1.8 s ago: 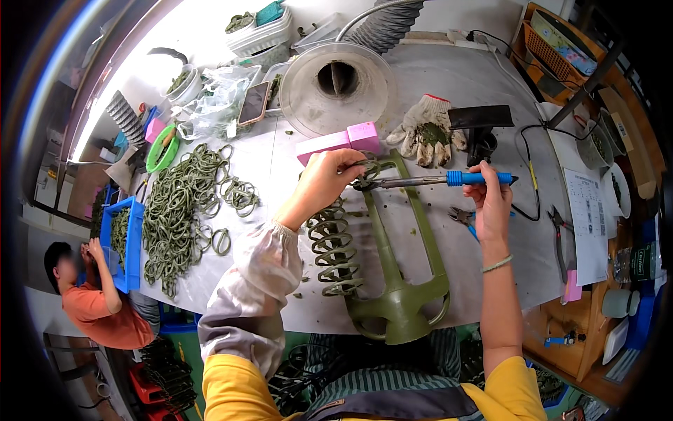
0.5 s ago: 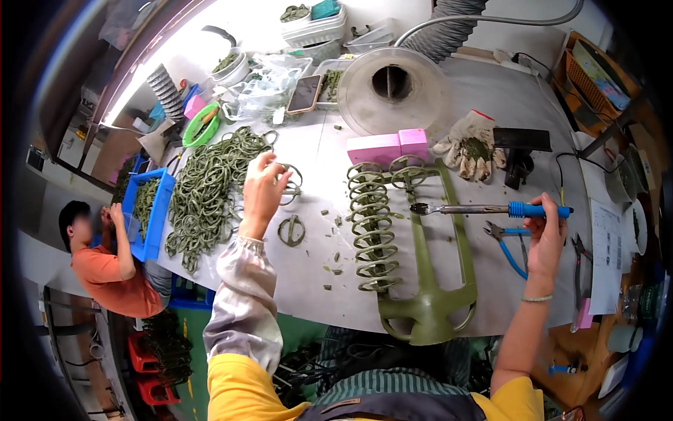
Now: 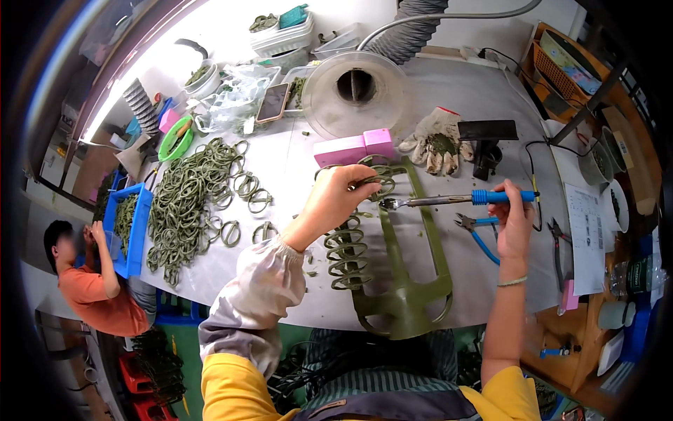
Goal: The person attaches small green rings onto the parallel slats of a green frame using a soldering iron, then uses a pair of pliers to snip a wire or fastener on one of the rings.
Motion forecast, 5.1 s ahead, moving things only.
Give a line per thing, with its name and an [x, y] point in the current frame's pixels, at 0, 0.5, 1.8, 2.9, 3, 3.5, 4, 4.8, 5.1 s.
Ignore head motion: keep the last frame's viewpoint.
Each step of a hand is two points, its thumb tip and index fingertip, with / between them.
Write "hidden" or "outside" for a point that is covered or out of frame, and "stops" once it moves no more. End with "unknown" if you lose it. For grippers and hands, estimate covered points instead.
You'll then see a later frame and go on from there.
blue-handled soldering iron: [461, 199] [450, 195] [466, 207] [456, 204] [455, 203] [454, 203] [470, 211] [474, 221] [479, 222]
small green ring: [260, 200] [260, 200] [248, 193] [386, 194] [386, 193] [386, 193] [383, 193] [385, 199] [385, 199]
small green ring: [265, 234] [265, 234] [265, 234] [265, 234] [265, 234] [265, 234] [265, 234] [265, 217] [354, 203]
left hand: [375, 189]/[372, 176] [380, 186]/[375, 176] [254, 202]/[251, 198] [381, 198]/[380, 185] [380, 197]/[379, 184] [380, 198]/[380, 185] [376, 198]/[376, 184] [257, 226]/[259, 216] [361, 217]/[371, 187]
right hand: [510, 183]/[501, 189] [496, 181]/[485, 188] [520, 189]/[510, 197] [503, 190]/[494, 195] [502, 189]/[493, 195] [501, 189]/[492, 196] [523, 194]/[514, 199] [532, 202]/[522, 210] [533, 206]/[523, 212]

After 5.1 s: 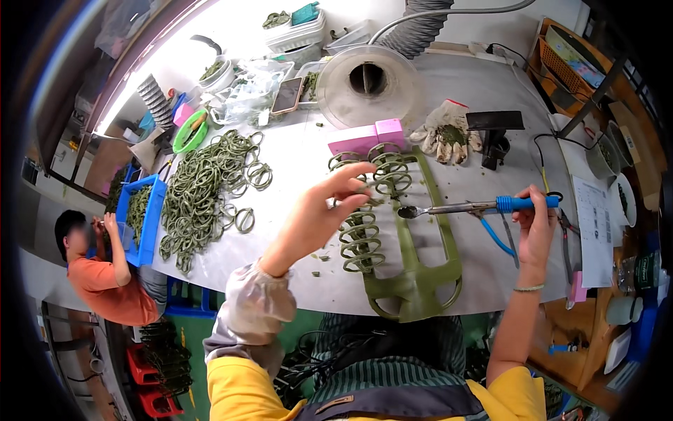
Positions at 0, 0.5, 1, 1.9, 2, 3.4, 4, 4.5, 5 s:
blue-handled soldering iron: [482, 206] [462, 198] [465, 197] [482, 212] [483, 214] [466, 206] [486, 219] stops
small green ring: [355, 187] [390, 190] stops
small green ring: [245, 220] [245, 220] [245, 220] [232, 217] [239, 209] [394, 203] stops
small green ring: hidden hidden hidden hidden hidden hidden hidden [251, 219] [273, 209]
left hand: [363, 202]/[372, 172] [386, 193]/[385, 179] [387, 193]/[385, 183] [231, 223]/[228, 219] [236, 212]/[237, 206] [392, 205]/[389, 193] [277, 181]/[282, 170] [252, 223]/[248, 219] [248, 214]/[247, 208]
right hand: [535, 189]/[526, 196] [510, 182]/[502, 187] [511, 181]/[502, 186] [540, 191]/[529, 200] [541, 192]/[530, 202] [515, 188]/[505, 195] [543, 194]/[534, 202] [541, 195]/[532, 205] [548, 198]/[537, 208]

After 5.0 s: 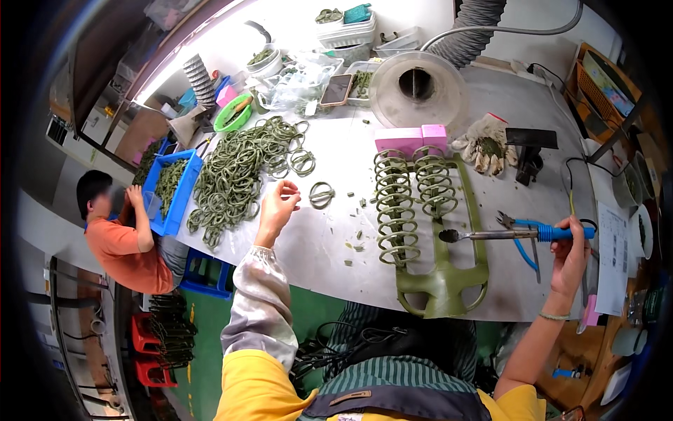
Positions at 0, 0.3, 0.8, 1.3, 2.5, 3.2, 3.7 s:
blue-handled soldering iron: [520, 234] [521, 234] [522, 234] [506, 227] [530, 243] [556, 247] [543, 251]
small green ring: [322, 195] [324, 194] [381, 191] [440, 211] stops
bunch of green rings: [216, 212] [216, 212] [216, 212] [216, 212] [217, 212] [282, 202] [333, 200]
left hand: [298, 196]/[297, 189] [321, 204]/[316, 194] [383, 194]/[388, 179] [437, 216]/[436, 203] [202, 220]/[188, 223] [258, 186]/[255, 183] [338, 208]/[336, 200]

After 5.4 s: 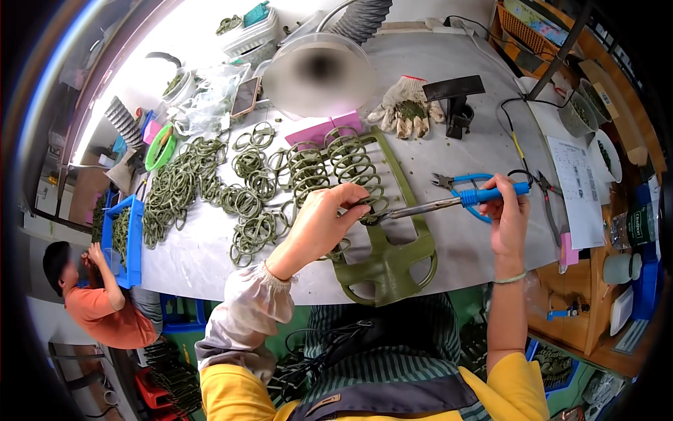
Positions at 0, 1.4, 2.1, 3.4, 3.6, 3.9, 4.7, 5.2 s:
blue-handled soldering iron: [448, 203] [470, 216] [466, 213] [477, 214] [477, 217] [473, 218] [479, 218] [466, 216]
small green ring: hidden [252, 212] [358, 218] [374, 217] [374, 217] [374, 217] [374, 217] hidden
small green ring: hidden hidden hidden hidden hidden [264, 226] [329, 240] [375, 232]
left hand: [366, 209]/[364, 197] [254, 216]/[254, 204] [360, 226]/[359, 204] [358, 212]/[357, 191] [260, 200]/[254, 193] [266, 230]/[252, 232] [326, 237]/[336, 224] [370, 237]/[368, 224]
right hand: [502, 177]/[493, 186] [532, 183]/[522, 194] [523, 183]/[514, 190] [535, 183]/[526, 191] [536, 183]/[528, 195] [536, 183]/[527, 196] [538, 185]/[530, 192] [521, 182]/[511, 192]

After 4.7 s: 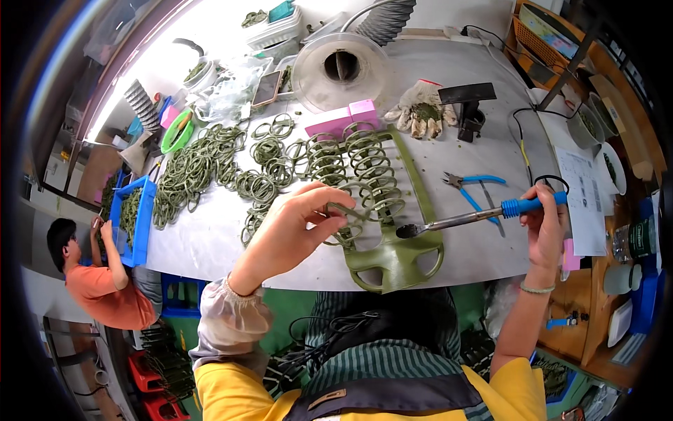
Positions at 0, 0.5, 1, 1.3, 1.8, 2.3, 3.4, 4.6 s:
blue-handled soldering iron: [486, 215] [473, 212] [464, 212] [464, 211] [482, 209] [507, 200] [503, 181] [463, 146]
small green ring: [345, 222] [388, 220] [392, 221] [392, 221] [391, 220] [382, 229] stops
small green ring: hidden hidden hidden hidden hidden hidden [258, 165] [398, 128]
left hand: [343, 219]/[353, 207] [383, 225]/[381, 212] [386, 223]/[386, 211] [385, 223]/[384, 211] [386, 224]/[385, 213] [398, 288]/[404, 266] [269, 170]/[266, 156] [400, 129]/[395, 122]
right hand: [542, 187]/[535, 193] [526, 183]/[517, 192] [513, 183]/[503, 192] [513, 181]/[504, 192] [533, 178]/[524, 187] [563, 184]/[553, 193] [559, 171]/[547, 180] [504, 140]/[493, 147]

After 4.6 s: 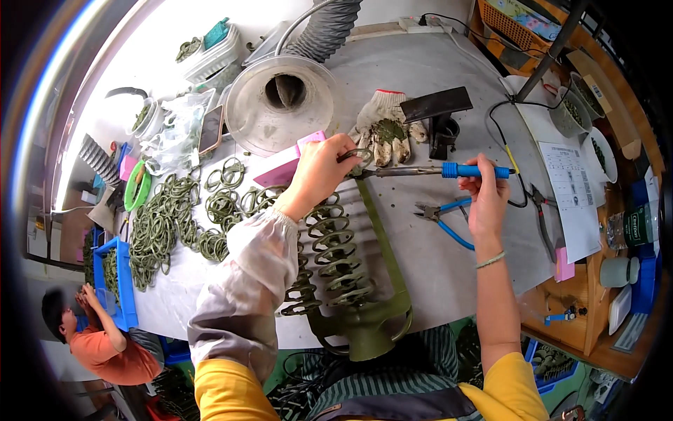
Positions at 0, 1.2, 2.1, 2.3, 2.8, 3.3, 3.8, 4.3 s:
blue-handled soldering iron: [434, 171] [460, 186] [441, 182] [437, 180] [434, 179] [458, 188] [458, 196] [461, 198]
small green ring: hidden [224, 173] [354, 167] [357, 165] [358, 167] stops
left hand: [358, 160]/[351, 153] [229, 181]/[228, 177] [354, 172]/[353, 159] [358, 171]/[355, 160] [357, 171]/[356, 161] [347, 165]/[343, 152] [241, 165]/[236, 163] [240, 173]/[228, 173]
right hand: [483, 157]/[471, 166] [523, 170]/[510, 179] [497, 165]/[485, 172] [491, 164]/[479, 172] [486, 164]/[474, 171] [515, 170]/[504, 179] [520, 175]/[509, 186] [524, 176]/[513, 186]

